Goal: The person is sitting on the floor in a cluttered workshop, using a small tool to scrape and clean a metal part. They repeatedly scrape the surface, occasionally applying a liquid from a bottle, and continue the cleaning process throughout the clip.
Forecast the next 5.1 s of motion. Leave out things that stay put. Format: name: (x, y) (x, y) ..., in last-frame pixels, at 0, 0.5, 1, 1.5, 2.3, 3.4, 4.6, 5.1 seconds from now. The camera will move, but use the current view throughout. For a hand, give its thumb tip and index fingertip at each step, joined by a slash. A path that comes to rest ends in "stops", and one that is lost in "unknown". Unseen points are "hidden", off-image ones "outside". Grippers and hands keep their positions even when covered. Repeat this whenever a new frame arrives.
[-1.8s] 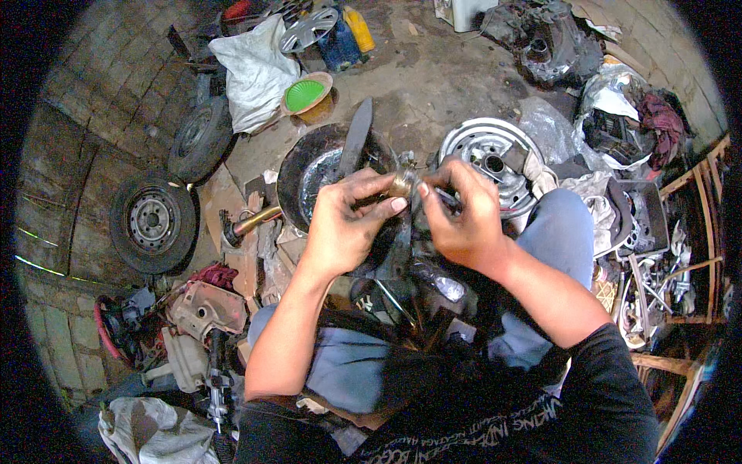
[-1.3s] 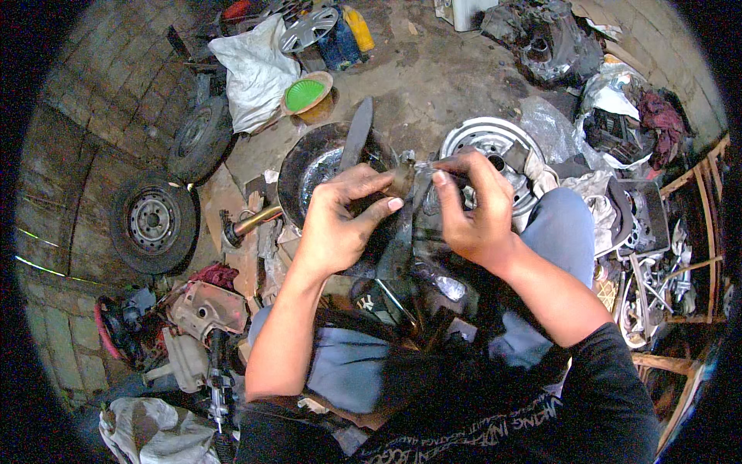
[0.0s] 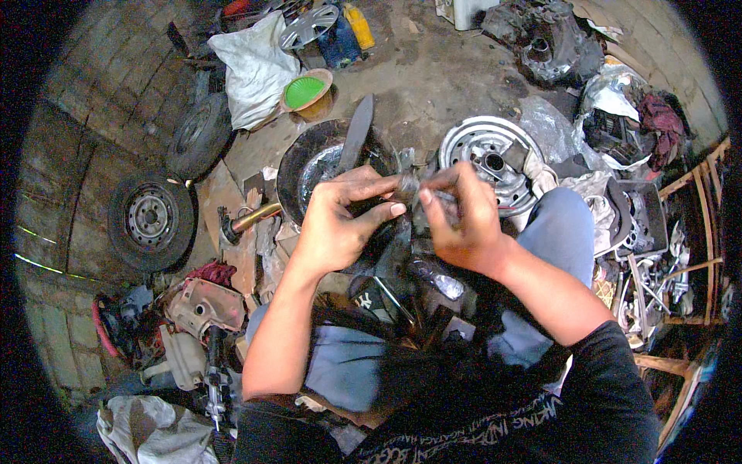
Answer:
thin metal scraping tool: (438, 193) (439, 188) (429, 207) (426, 215) (457, 166) (442, 172) (437, 191) (442, 189)
right hand: (421, 197)/(431, 186) (416, 196)/(427, 185) (424, 196)/(435, 183) (417, 218)/(428, 209) (448, 175)/(451, 161) (447, 186)/(447, 172) (438, 193)/(438, 176) (439, 193)/(436, 181)

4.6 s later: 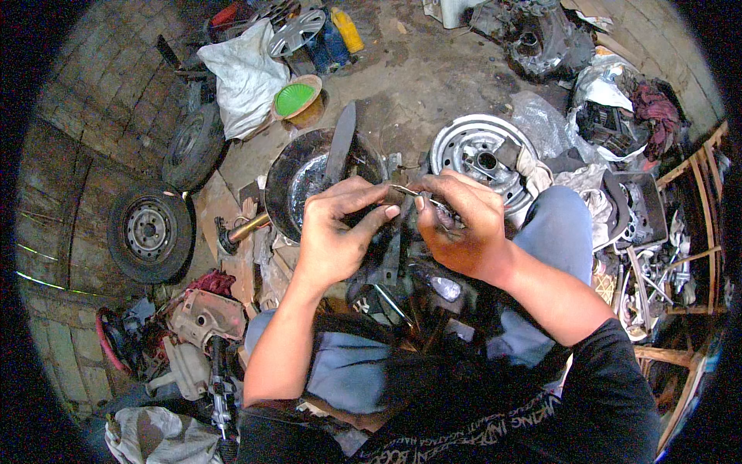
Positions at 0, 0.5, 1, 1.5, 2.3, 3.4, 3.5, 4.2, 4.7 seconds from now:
brass-colored metal pipe fitting with bracket: (387, 197) (384, 194) (380, 184) (381, 188) (381, 183) (388, 195) stops
thin metal scraping tool: (422, 197) (427, 195) (429, 192) (423, 195) (428, 183) (425, 190) stops
left hand: (391, 212)/(389, 190) (389, 209)/(384, 186) (387, 202)/(380, 182) (385, 205)/(379, 185) (385, 202)/(381, 178) (389, 185)/(388, 178) stops

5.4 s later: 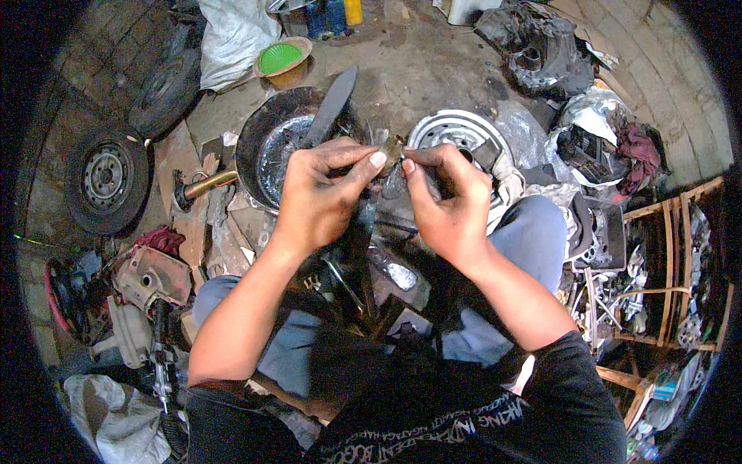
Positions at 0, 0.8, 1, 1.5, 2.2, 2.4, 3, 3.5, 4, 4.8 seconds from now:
brass-colored metal pipe fitting with bracket: (383, 160) (377, 167) (378, 172) (382, 163) (364, 139) (327, 112) (295, 104) (300, 102) (340, 115) (373, 149)
thin metal scraping tool: (422, 165) (417, 162) (427, 153) (461, 143) (416, 153) (419, 143) (367, 138) (421, 145) (394, 174) (418, 147)
left hand: (381, 160)/(380, 156) (376, 152)/(382, 154) (376, 157)/(382, 158) (381, 157)/(386, 151) (356, 134)/(354, 127) (311, 104)/(319, 102) (293, 82)/(288, 81) (295, 82)/(283, 69) (332, 93)/(339, 88) (373, 154)/(369, 132)
right hand: (408, 171)/(412, 166) (414, 160)/(413, 143) (427, 155)/(424, 142) (454, 140)/(462, 139) (425, 163)/(421, 149) (426, 151)/(424, 144) (369, 149)/(370, 139) (403, 145)/(408, 140) (402, 190)/(406, 181) (417, 154)/(411, 154)

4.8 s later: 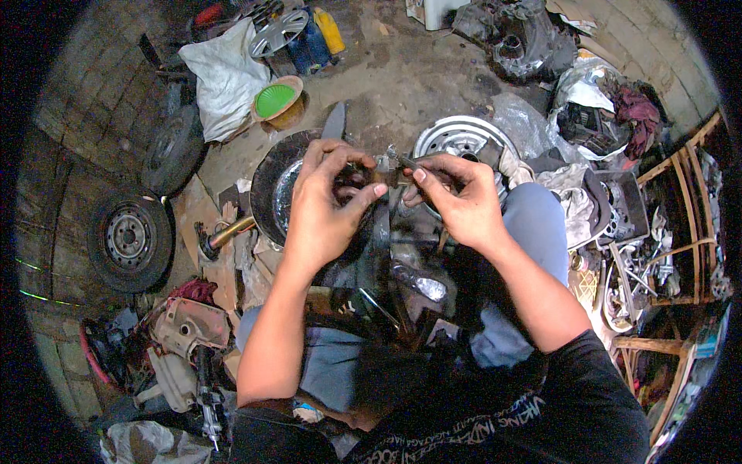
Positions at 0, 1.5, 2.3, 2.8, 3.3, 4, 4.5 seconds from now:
brass-colored metal pipe fitting with bracket: (373, 179) (365, 210) stops
thin metal scraping tool: (415, 167) (400, 197) (401, 197) (417, 189) (418, 184) (400, 190) (395, 193)
left hand: (375, 183)/(367, 164) (351, 227)/(362, 204) (350, 227)/(363, 203) (350, 234)/(361, 202) (349, 231)/(363, 202) (355, 218)/(365, 198) (348, 228)/(364, 200)
right hand: (415, 174)/(411, 175) (398, 202)/(399, 191) (398, 196)/(396, 187) (406, 196)/(411, 192) (404, 195)/(405, 177) (395, 199)/(395, 180) (389, 201)/(395, 185)

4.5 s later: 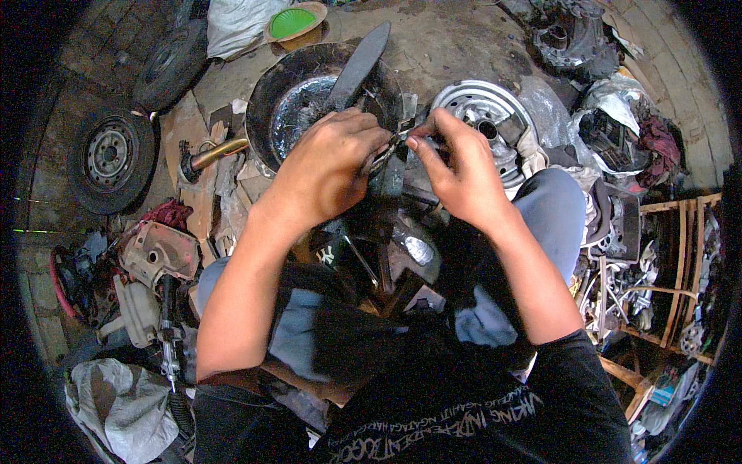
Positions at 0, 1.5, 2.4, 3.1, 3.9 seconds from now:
left hand: (357, 166)/(385, 138) (372, 157)/(387, 137) (369, 157)/(386, 138) (370, 157)/(382, 140) (379, 147)/(377, 135)

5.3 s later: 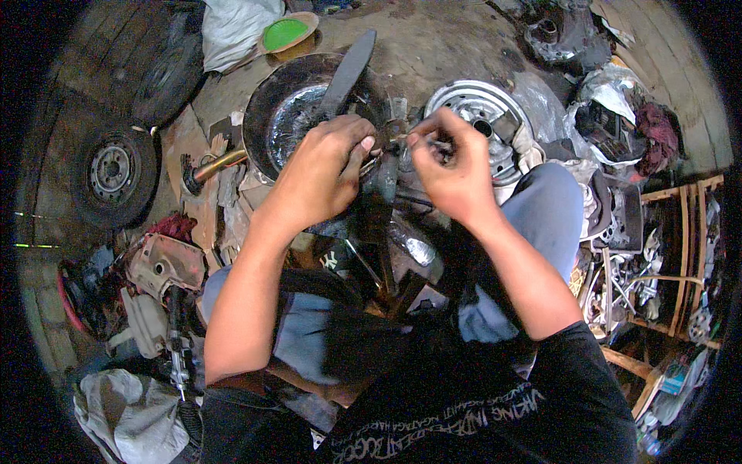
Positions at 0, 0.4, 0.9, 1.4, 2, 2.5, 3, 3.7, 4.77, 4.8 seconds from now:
thin metal scraping tool: (427, 142) (428, 137) (420, 141) (421, 147) (416, 156) (415, 159) (413, 161) (410, 163) (412, 154) (411, 153)
left hand: (370, 146)/(369, 135) (365, 150)/(380, 130) (384, 167)/(377, 127) (360, 169)/(377, 110) (368, 157)/(386, 123) (376, 150)/(381, 129) stops
right hand: (413, 140)/(419, 136) (420, 138)/(424, 134) (413, 143)/(416, 136) (409, 151)/(410, 140) (408, 163)/(413, 142) (406, 164)/(414, 148) (407, 172)/(408, 146) (404, 171)/(408, 150) (399, 155)/(411, 145) (397, 156)/(410, 144)

